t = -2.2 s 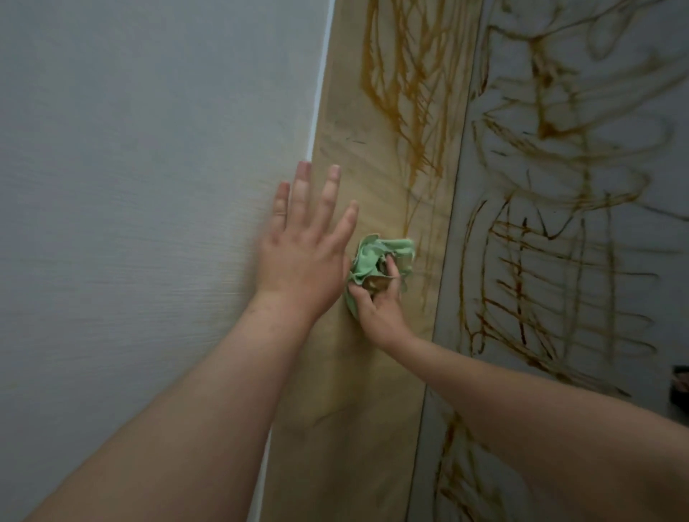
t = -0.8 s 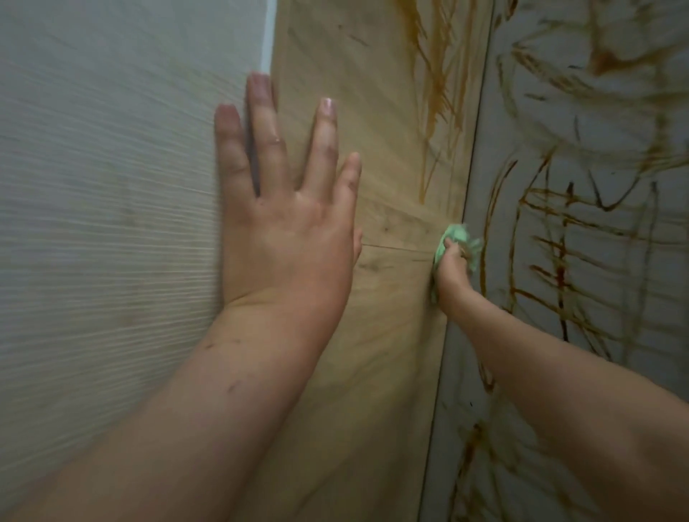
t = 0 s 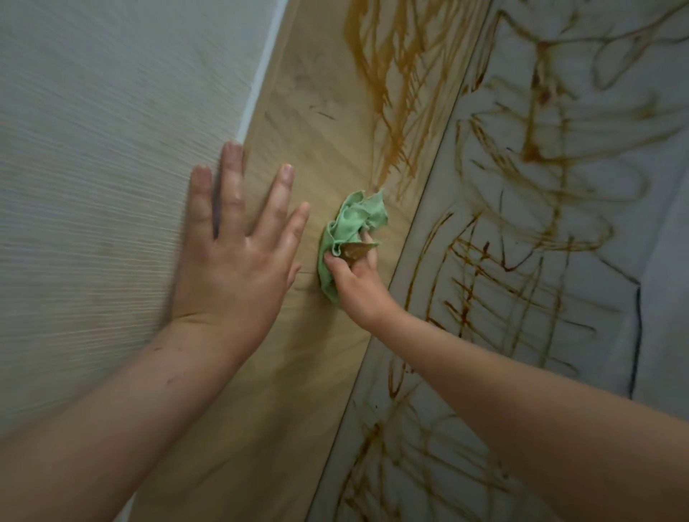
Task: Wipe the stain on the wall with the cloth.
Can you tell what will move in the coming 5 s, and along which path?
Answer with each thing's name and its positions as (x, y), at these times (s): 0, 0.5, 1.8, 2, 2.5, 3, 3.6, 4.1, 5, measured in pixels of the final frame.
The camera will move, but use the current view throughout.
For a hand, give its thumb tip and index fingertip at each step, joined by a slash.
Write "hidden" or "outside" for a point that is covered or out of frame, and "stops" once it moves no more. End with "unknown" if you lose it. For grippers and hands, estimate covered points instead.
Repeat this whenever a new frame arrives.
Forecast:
green cloth: (353, 228) (356, 230) (411, 153) (425, 178) (391, 108) (417, 98) (402, 102) outside (438, 101)
left hand: (308, 257)/(308, 191) (306, 259)/(309, 191) (329, 162)/(328, 76) (325, 162)/(325, 79) (323, 162)/(320, 76) (317, 154)/(317, 79) (327, 159)/(326, 67) (320, 49)/outside (394, 26)/outside
right hand: (328, 249)/(348, 225) (335, 239)/(351, 227) (397, 161)/(414, 172) (420, 179)/(423, 197) (377, 114)/(393, 117) (405, 95)/(417, 120) (387, 95)/(400, 112) outside (429, 98)/(441, 119)

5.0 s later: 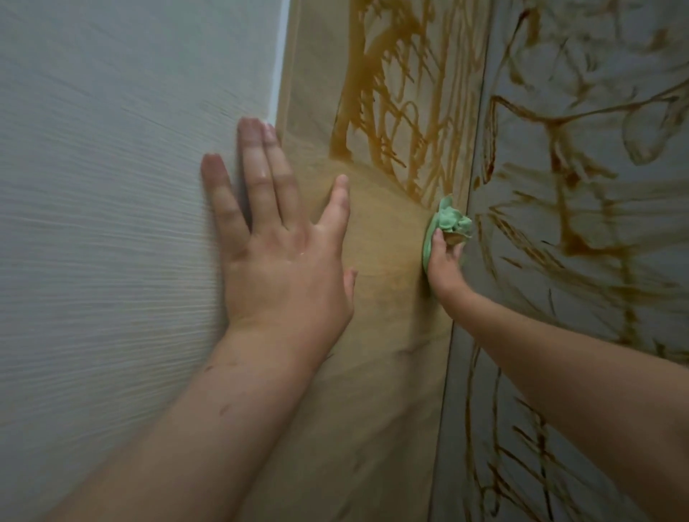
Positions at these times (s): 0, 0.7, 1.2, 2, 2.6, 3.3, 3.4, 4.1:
green cloth: (448, 225) (434, 244) (464, 196) (393, 90) (375, 39) (407, 149) (407, 152) (402, 82)
left hand: (372, 263)/(355, 165) (367, 259)/(346, 169) (364, 260)/(343, 174) (358, 251)/(312, 222) (358, 251)/(311, 228) (355, 245)/(311, 221) (355, 245)/(311, 221) (324, 248)/(312, 222)
right hand: (437, 230)/(456, 236) (419, 252)/(440, 253) (460, 193)/(467, 212) (373, 135)/(385, 107) (354, 91)/(360, 64) (391, 144)/(407, 143) (391, 145)/(405, 144) (378, 87)/(389, 91)

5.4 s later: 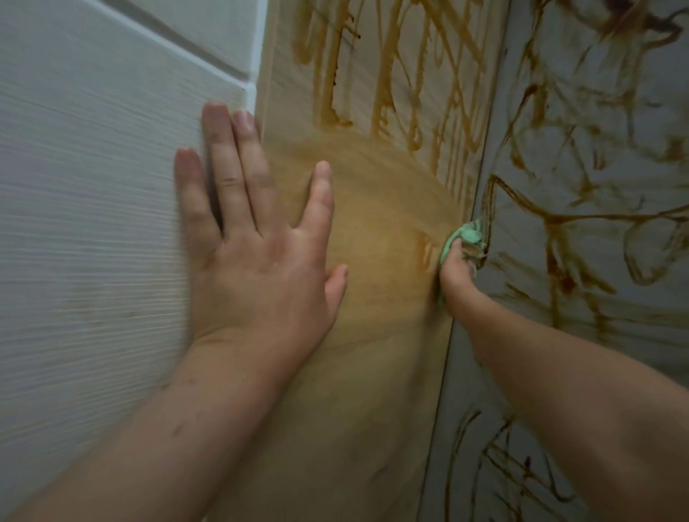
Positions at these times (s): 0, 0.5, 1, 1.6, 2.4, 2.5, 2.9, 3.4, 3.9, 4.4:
green cloth: (466, 239) (421, 281) (575, 344) (540, 458) (542, 502) (574, 509) (657, 443) (659, 438) (616, 383) (547, 170)
left hand: (353, 265)/(324, 163) (351, 266)/(315, 160) (543, 324)/(588, 333) (515, 454)/(513, 386) (466, 486)/(514, 423) (505, 472)/(546, 425) (516, 447)/(470, 388) (604, 437)/(578, 424) (514, 337)/(529, 343) (342, 159)/(352, 158)
right hand: (460, 237)/(468, 259) (421, 263)/(400, 271) (613, 398)/(563, 389) outside (635, 490)/(596, 458) (623, 479)/(619, 468) outside/(678, 341) outside (646, 329)/(589, 317) (598, 70)/(532, 126)

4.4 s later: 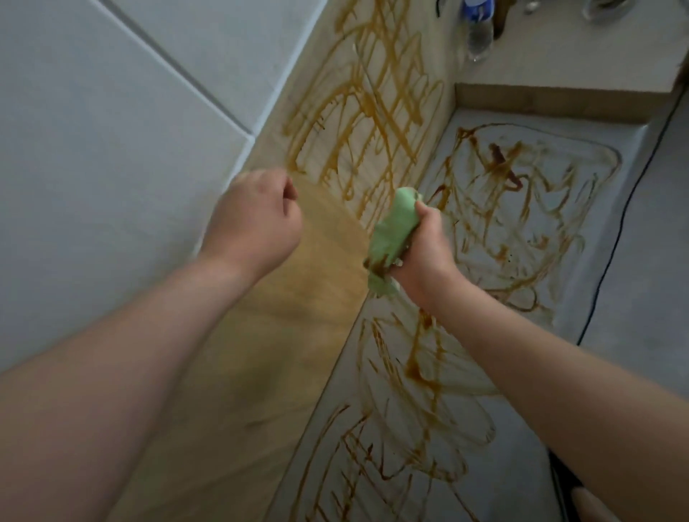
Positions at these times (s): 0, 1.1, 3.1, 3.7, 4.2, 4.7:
green cloth: (392, 237) (353, 161) (372, 287) (375, 203) (366, 170) (344, 22)
left hand: (285, 199)/(292, 199) (281, 118)/(285, 65) (311, 200)/(314, 133) (313, 196)/(314, 127) (313, 192)/(313, 123) (312, 182)/(314, 123)
right hand: (413, 199)/(394, 213) (341, 159)/(364, 146) (369, 283)/(367, 293) (368, 205)/(378, 202) (358, 165)/(375, 156) (338, 63)/(349, 21)

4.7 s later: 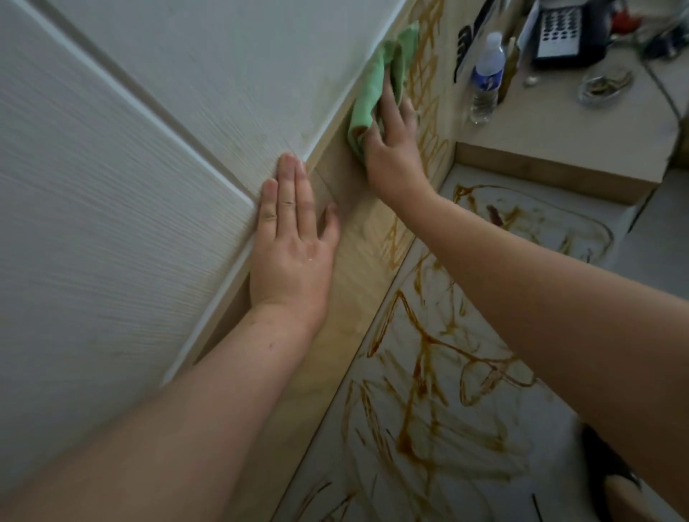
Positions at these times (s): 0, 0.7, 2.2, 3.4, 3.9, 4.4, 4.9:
green cloth: (382, 84) (426, 37) (447, 114) (415, 165) (401, 213) (397, 205) (409, 242)
left hand: (329, 258)/(339, 193) (345, 219)/(339, 153) (414, 14)/outside (417, 83)/outside (416, 87)/outside (421, 86)/outside (417, 87)/outside
right hand: (371, 126)/(387, 82) (401, 60)/(422, 23) (442, 112)/(446, 116) (399, 173)/(419, 151) (391, 215)/(402, 208) (384, 212)/(400, 196) (421, 222)/(409, 242)

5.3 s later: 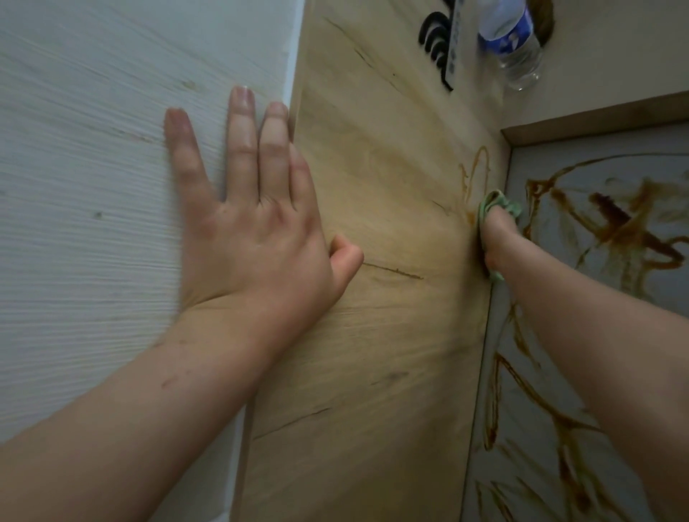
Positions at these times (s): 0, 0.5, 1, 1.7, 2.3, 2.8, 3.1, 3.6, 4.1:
green cloth: (496, 212) (491, 148) (494, 212) (443, 152) (432, 221) (435, 418) outside hidden hidden
left hand: (352, 221)/(270, 127) (351, 217)/(273, 130) (349, 219)/(272, 130) (355, 221)/(277, 125) (354, 228)/(278, 140) outside/(296, 479) unknown
right hand: (498, 206)/(488, 219) (492, 142)/(495, 150) (496, 205)/(500, 217) (429, 160)/(445, 134) (425, 220)/(434, 203) (437, 377)/(405, 393) outside unknown

